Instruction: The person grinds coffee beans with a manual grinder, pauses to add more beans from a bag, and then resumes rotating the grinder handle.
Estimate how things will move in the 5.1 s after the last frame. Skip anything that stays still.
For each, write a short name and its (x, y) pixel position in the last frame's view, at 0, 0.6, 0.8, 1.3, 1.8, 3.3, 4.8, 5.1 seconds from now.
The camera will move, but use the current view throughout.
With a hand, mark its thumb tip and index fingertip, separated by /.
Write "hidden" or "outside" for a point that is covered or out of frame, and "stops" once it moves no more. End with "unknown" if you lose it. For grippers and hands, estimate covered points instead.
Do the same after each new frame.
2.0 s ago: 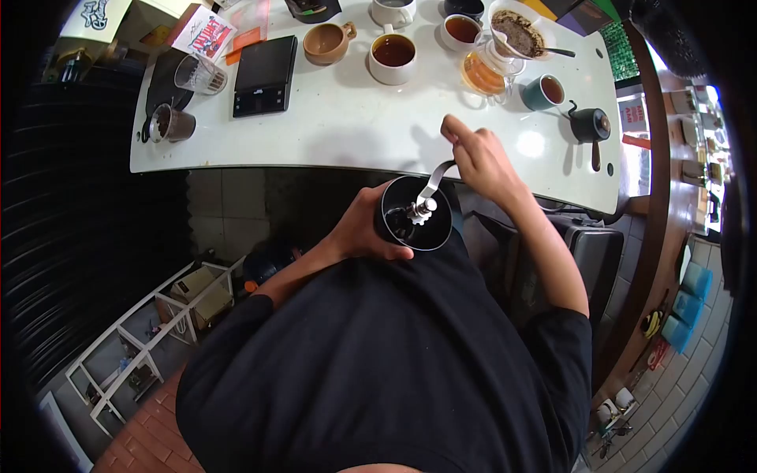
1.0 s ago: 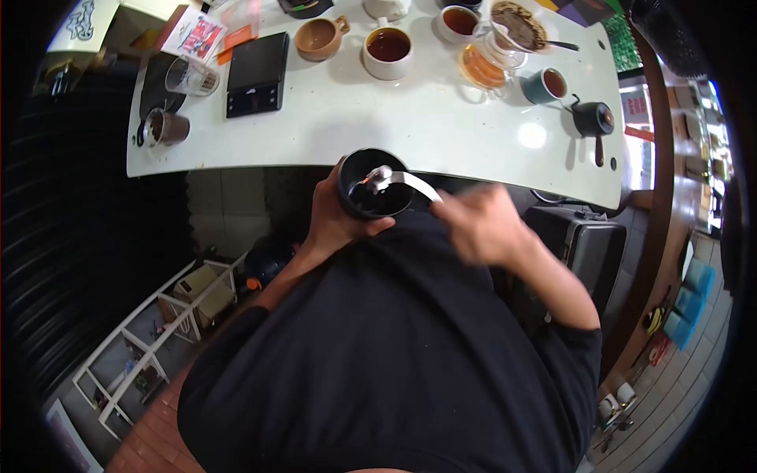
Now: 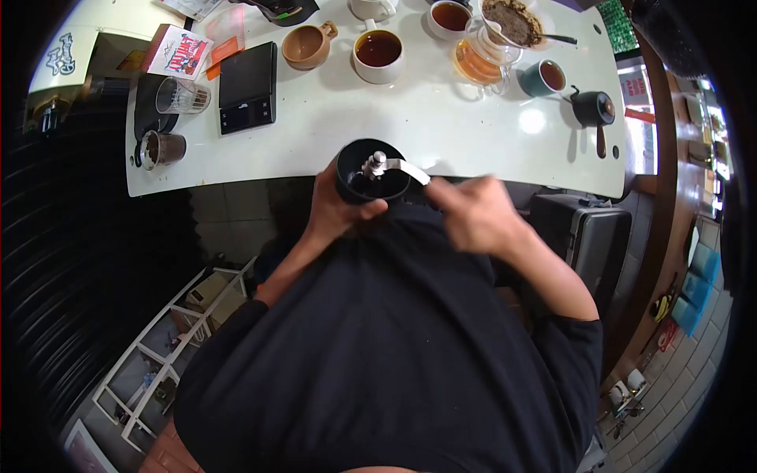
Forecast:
black manual coffee grinder: (373, 174) (387, 150) (398, 144) (363, 188) (421, 223) (387, 194) (393, 184) (437, 227)
left hand: (387, 217)/(372, 167) (399, 211)/(397, 170) (401, 222)/(397, 182) (383, 231)/(379, 179) (424, 249)/(405, 195) (404, 264)/(385, 199) (411, 213)/(394, 170) (432, 260)/(426, 176)
right hand: (443, 207)/(433, 189) (283, 266)/(271, 210) (279, 232)/(260, 195) (414, 132)/(402, 121) (316, 167)/(290, 153) (273, 248)/(246, 230) (429, 271)/(407, 271) (322, 184)/(306, 181)

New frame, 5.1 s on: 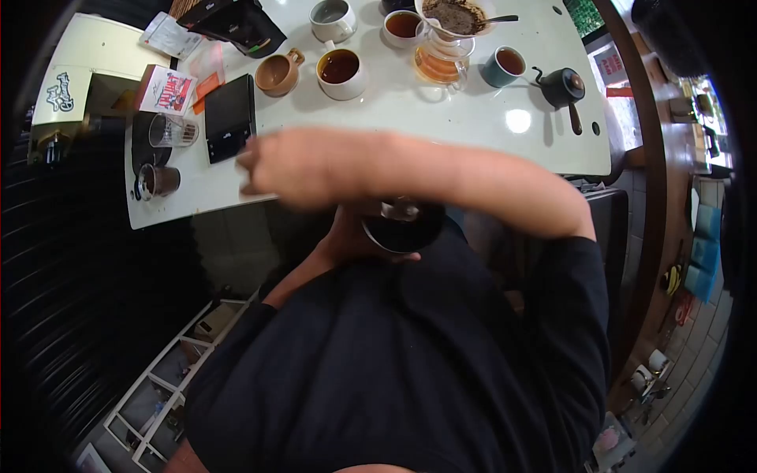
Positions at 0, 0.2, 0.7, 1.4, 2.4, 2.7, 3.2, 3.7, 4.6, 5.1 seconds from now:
black manual coffee grinder: (402, 221) (361, 201) (396, 183) (399, 215) (395, 176) (418, 197) (380, 176) (408, 187) (400, 170) (421, 193)
left hand: (404, 255)/(391, 176) (383, 255)/(364, 182) (395, 191)/(386, 162) (403, 261)/(402, 193) (425, 232)/(407, 189) (420, 245)/(411, 171) (399, 211)/(383, 165) (423, 217)/(402, 155) (415, 210)/(402, 160) (431, 232)/(419, 170)
right hand: (285, 190)/(273, 190) (370, 111)/(337, 114) (332, 303)/(306, 298) (330, 137)/(300, 142) (319, 285)/(303, 272) (322, 145)/(305, 149) (445, 203)/(424, 194) (294, 169)/(257, 174) (457, 220)/(434, 215) (313, 157)/(282, 160)

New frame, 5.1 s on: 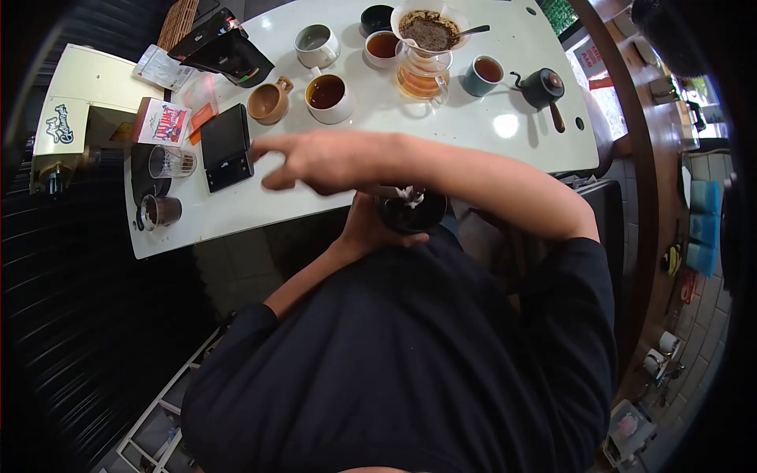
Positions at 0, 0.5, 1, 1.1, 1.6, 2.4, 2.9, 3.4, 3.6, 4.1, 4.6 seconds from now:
black manual coffee grinder: (412, 207) (356, 186) (395, 187) (386, 165) (362, 199) (345, 188) (360, 209) (392, 218) (400, 241) (402, 242) (395, 175)
left hand: (425, 242)/(409, 185) (383, 217)/(367, 180) (401, 196)/(371, 177) (386, 197)/(342, 180) (394, 234)/(358, 182) (356, 166)/(326, 138) (371, 180)/(336, 159) (461, 245)/(397, 156) (476, 267)/(405, 166) (471, 291)/(369, 164) (432, 207)/(381, 146)
right hand: (308, 181)/(279, 186) (425, 209)/(403, 206) (302, 284)/(274, 271) (287, 256)/(260, 251) (428, 208)/(404, 206) (422, 270)/(437, 266) (415, 309)/(419, 319) (459, 395)/(465, 401) (489, 365)/(503, 371) (495, 290)/(496, 287) (401, 210)/(398, 142)

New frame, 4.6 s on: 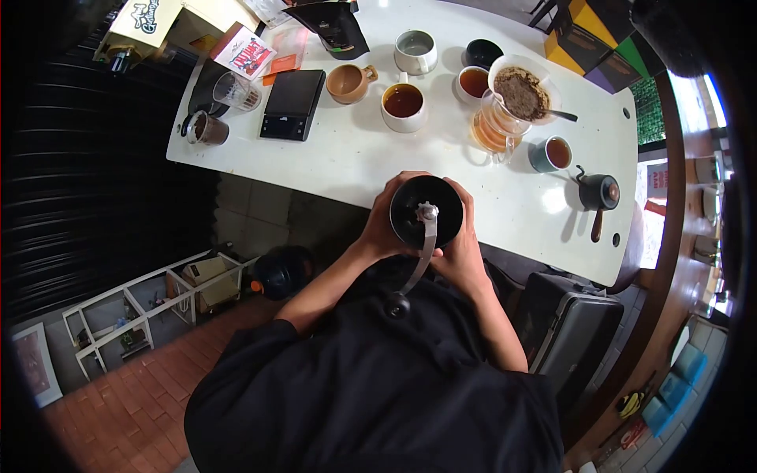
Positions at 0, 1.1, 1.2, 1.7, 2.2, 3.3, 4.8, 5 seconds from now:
black manual coffee grinder: (426, 213) (480, 199) (480, 195) (471, 186) stops
left hand: (443, 255)/(427, 180) (396, 197)/(393, 178) (405, 207)/(406, 195) (402, 201)/(400, 194) (411, 182)/(406, 179) (465, 206)/(458, 189) (436, 233)/(420, 186) (411, 213)/(399, 178)
right hand: (417, 243)/(443, 184) (464, 215)/(485, 186) (463, 213)/(484, 183) (463, 215)/(490, 175) (500, 228)/(511, 209) (514, 243)/(513, 231) (537, 202)/(543, 195) (533, 216)/(535, 215)

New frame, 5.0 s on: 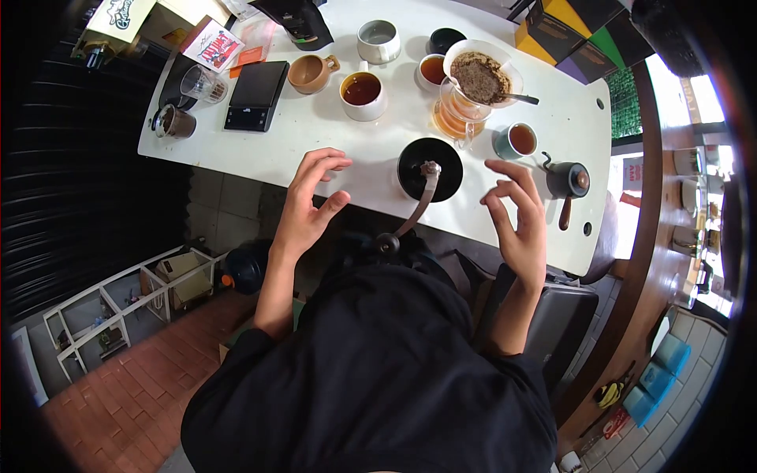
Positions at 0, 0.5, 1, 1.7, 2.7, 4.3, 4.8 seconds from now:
left hand: (355, 197)/(349, 163) (354, 160)/(348, 113) (355, 147)/(366, 105) (246, 103)/(250, 93) outside outside unknown
right hand: (488, 199)/(490, 198) (423, 238)/(461, 180) (403, 229)/(446, 188) (283, 12)/outside (273, 11)/outside (269, 3)/outside (242, 47)/(234, 34)

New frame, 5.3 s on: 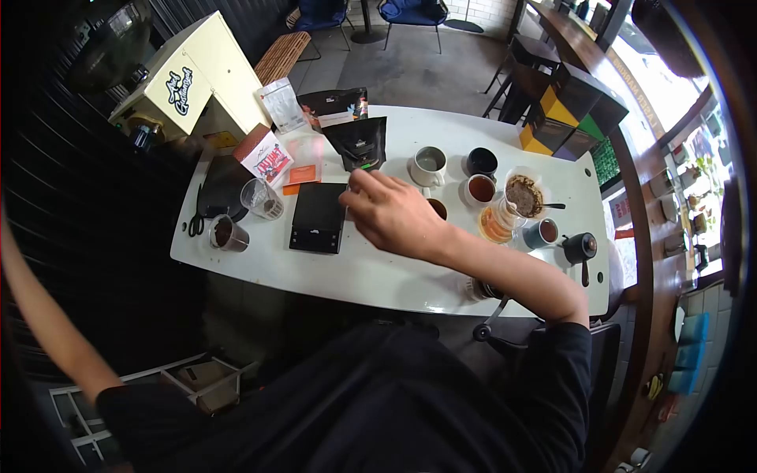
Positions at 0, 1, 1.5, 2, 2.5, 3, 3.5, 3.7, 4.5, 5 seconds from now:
right hand: (360, 214)/(354, 198) (369, 147)/(356, 118) (372, 147)/(356, 121) (370, 146)/(353, 118) (368, 149)/(356, 119) (360, 130)/(353, 113) (362, 127)/(353, 118) (364, 132)/(353, 119) (358, 135)/(343, 119) (358, 132)/(340, 118)

